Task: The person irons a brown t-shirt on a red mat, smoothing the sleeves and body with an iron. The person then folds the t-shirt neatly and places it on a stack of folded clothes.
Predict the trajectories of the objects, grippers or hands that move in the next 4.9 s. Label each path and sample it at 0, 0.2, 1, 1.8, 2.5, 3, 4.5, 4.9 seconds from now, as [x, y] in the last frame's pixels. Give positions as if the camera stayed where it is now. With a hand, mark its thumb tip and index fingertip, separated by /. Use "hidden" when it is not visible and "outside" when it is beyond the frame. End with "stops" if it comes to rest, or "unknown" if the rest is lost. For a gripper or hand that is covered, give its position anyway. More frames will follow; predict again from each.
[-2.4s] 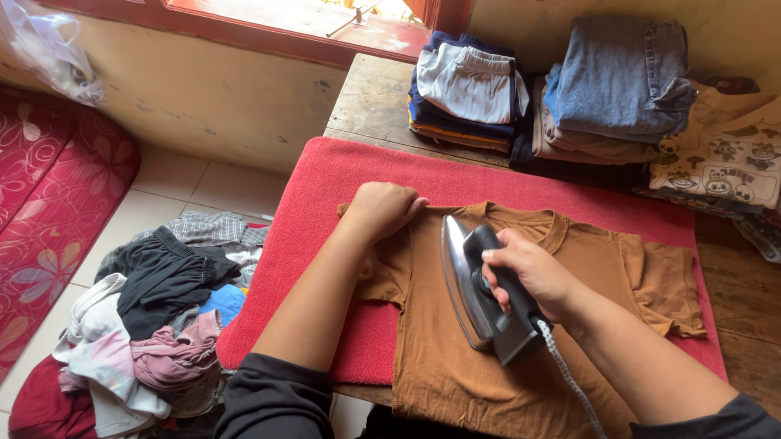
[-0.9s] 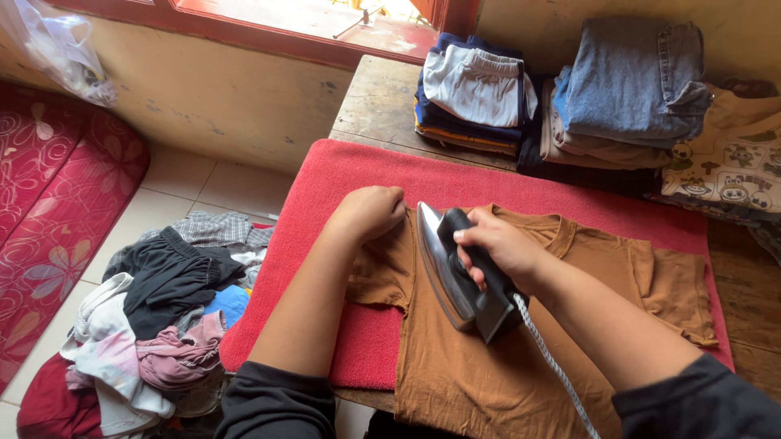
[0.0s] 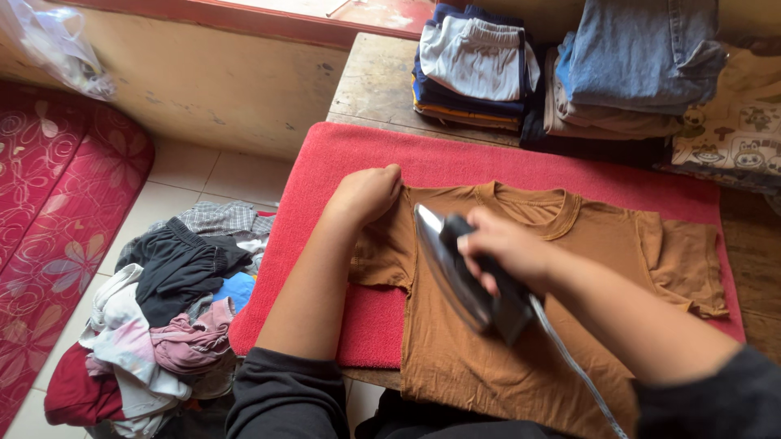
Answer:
brown t-shirt: [531, 311] [531, 311] [531, 311] [531, 311] [531, 311] [531, 311] [598, 327] [577, 242]
black and steel clothes iron: [473, 273] [487, 280] [488, 329] [633, 314] outside outside outside outside
left hand: [399, 178]/[390, 181] [401, 177]/[391, 180] [401, 180]/[392, 185] [397, 179]/[389, 184] [536, 323]/[552, 270] [595, 344]/[618, 290] [356, 197]/[367, 200] [385, 45]/[390, 43]
right hand: [464, 244]/[465, 237] [478, 248]/[476, 242] [477, 328]/[481, 299] [605, 284]/[597, 269] [759, 356]/[755, 323] outside outside outside

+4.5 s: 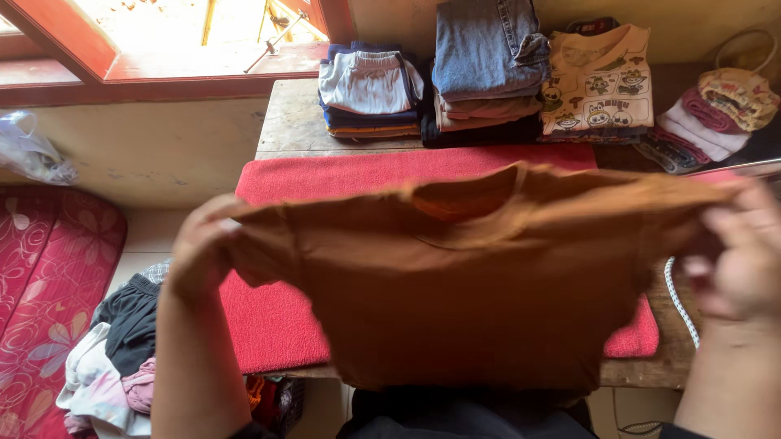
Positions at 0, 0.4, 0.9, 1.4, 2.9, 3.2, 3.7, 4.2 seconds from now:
brown t-shirt: [470, 287] [454, 219] [449, 229] [436, 223] [450, 229] [444, 233] [440, 227] [436, 223]
left hand: [242, 221]/[257, 222] [254, 92]/[260, 90] [327, 172]/[315, 160] [355, 299]/[328, 275] [423, 351]/[424, 342] [406, 359]/[399, 351] [382, 358]/[367, 352] [520, 349]/[552, 307]
right hand: [668, 203]/[656, 195] [666, 71]/[670, 60] [556, 167]/[573, 143] [545, 282]/[564, 280] [497, 345]/[496, 335] [542, 342]/[539, 335] [579, 340]/[564, 330] [563, 281]/[569, 279]

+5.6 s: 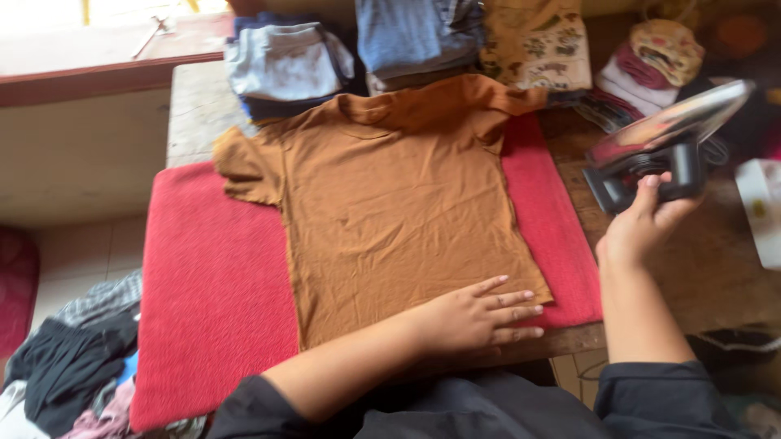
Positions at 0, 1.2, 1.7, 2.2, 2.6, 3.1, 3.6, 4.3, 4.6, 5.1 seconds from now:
black and steel clothes iron: [661, 149] [334, 211] [322, 205] [311, 298] [304, 320] [381, 240] [447, 223] [497, 171] [445, 272] [447, 191]
left hand: [498, 354]/[538, 331] [299, 353]/[283, 363] [298, 357]/[284, 368] [289, 363]/[280, 369] [288, 365]/[279, 371] [288, 365]/[276, 374] [351, 275]/[342, 262] [381, 284]/[361, 243] [344, 205]/[346, 193] [350, 132]/[341, 111]
right hand: [648, 183]/[681, 172] [341, 188]/[346, 173] [331, 186]/[333, 170] [345, 281]/[357, 262] [342, 310]/[350, 283] [408, 207]/[403, 205] [470, 209]/[469, 197] [506, 151]/[516, 134] [429, 274]/[449, 246] [454, 177]/[449, 171]

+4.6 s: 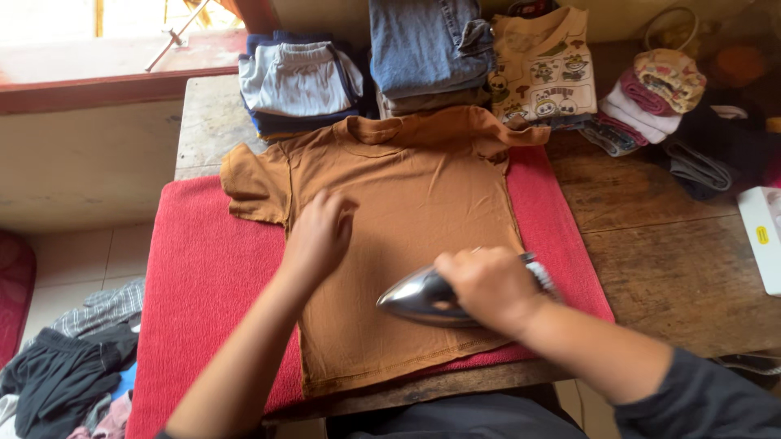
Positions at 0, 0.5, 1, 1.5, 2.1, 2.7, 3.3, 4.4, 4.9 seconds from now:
brown t-shirt: [403, 244] [403, 244] [403, 244] [403, 244] [403, 244] [403, 244] [403, 244] [403, 244] [396, 224]
black and steel clothes iron: [451, 295] [454, 212] [435, 209] [468, 283] [506, 272] [512, 262] [509, 224] [626, 174] [654, 170]
left hand: [349, 220]/[351, 207] [356, 147]/[349, 126] [313, 149]/[311, 145] [334, 152]/[337, 148] [506, 143]/[506, 139] [496, 151]/[507, 159] [514, 140]/[508, 142] [471, 299]/[475, 247] [483, 343]/[481, 321]
right hand: [433, 291]/[454, 264] [459, 194]/[454, 188] [437, 195]/[434, 184] [473, 283]/[473, 266] [514, 272]/[501, 254] [513, 267]/[503, 249] [519, 204]/[516, 196] [613, 204]/[652, 187] [625, 247]/[646, 240]

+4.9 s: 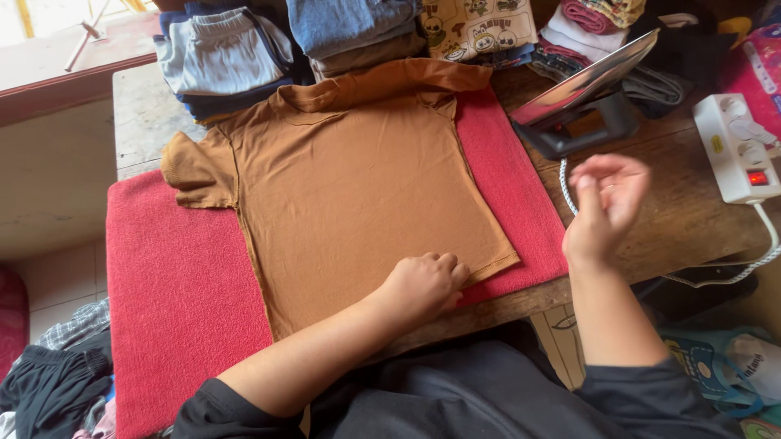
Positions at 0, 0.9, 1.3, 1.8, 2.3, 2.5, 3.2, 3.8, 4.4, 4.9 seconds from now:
brown t-shirt: [354, 195] [327, 152] [352, 170] [392, 173] [402, 175] [410, 176] [394, 178] [401, 186] stops
left hand: [459, 297]/[455, 277] [389, 173]/[347, 112] [345, 139]/[337, 105] [359, 180]/[347, 122] [368, 153]/[368, 101] [363, 152]/[354, 110] [369, 145]/[403, 103] [384, 150]/[407, 135] [377, 133]/[398, 122] [368, 152]/[396, 115]
right hand: [584, 177]/[603, 166] [490, 111]/[482, 83] [452, 140]/[444, 135] [476, 136]/[477, 115] [463, 146]/[451, 110] [487, 154]/[452, 128] [442, 142]/[451, 104] [497, 122]/[489, 112] [479, 151]/[487, 142] [459, 170]/[462, 95]

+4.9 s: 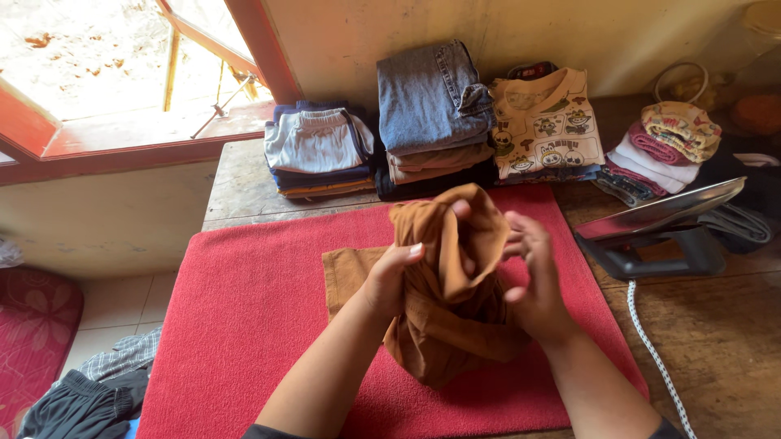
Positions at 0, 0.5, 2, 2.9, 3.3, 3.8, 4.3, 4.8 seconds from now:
brown t-shirt: [442, 290] [446, 293] [433, 242] [441, 231] [476, 246] [421, 233] [428, 243] [473, 261]
left hand: [417, 250]/[448, 218] [412, 255]/[450, 234] [415, 276]/[417, 278] [461, 287]/[454, 259] [431, 286]/[425, 277] [358, 225]/[389, 206] [468, 281]/[481, 276] [442, 245]/[465, 231]
right hand: [502, 288]/[514, 215] [463, 308]/[481, 244] [464, 291]/[447, 291] [486, 278]/[482, 254] [549, 225]/[558, 207] [490, 253]/[492, 234] [478, 276]/[474, 259] [528, 279]/[520, 243]

